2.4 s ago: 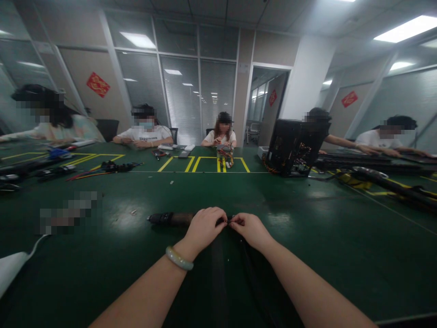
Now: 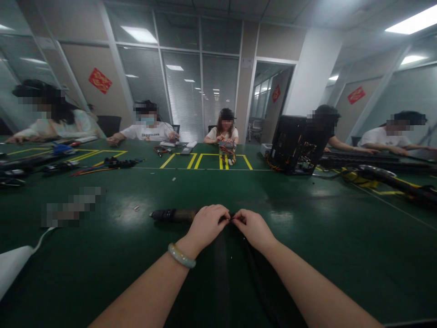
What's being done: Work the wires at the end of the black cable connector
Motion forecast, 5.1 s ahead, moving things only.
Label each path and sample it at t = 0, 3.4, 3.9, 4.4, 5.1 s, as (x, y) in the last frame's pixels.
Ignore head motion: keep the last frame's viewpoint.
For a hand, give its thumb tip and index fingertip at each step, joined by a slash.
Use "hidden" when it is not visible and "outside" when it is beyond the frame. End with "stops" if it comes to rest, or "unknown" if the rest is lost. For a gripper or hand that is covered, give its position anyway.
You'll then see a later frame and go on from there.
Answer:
black cylindrical electric screwdriver with cable: (190, 216) hidden (212, 201) (201, 208) (199, 211)
left hand: (227, 220)/(228, 219) (233, 225)/(234, 213) (186, 190)/(183, 191) (174, 193)/(162, 195) unknown

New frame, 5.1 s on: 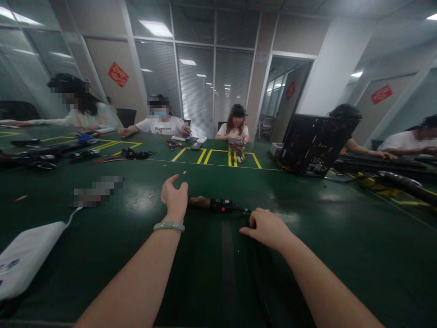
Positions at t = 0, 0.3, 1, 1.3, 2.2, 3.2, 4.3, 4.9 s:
black cylindrical electric screwdriver with cable: (209, 204) (207, 203) (205, 213) (203, 214) (203, 204) stops
right hand: (243, 229)/(253, 228) (244, 225)/(245, 225) (248, 217)/(252, 221) (246, 223)/(248, 225) (242, 212)/(244, 213) (242, 216)/(244, 217) stops

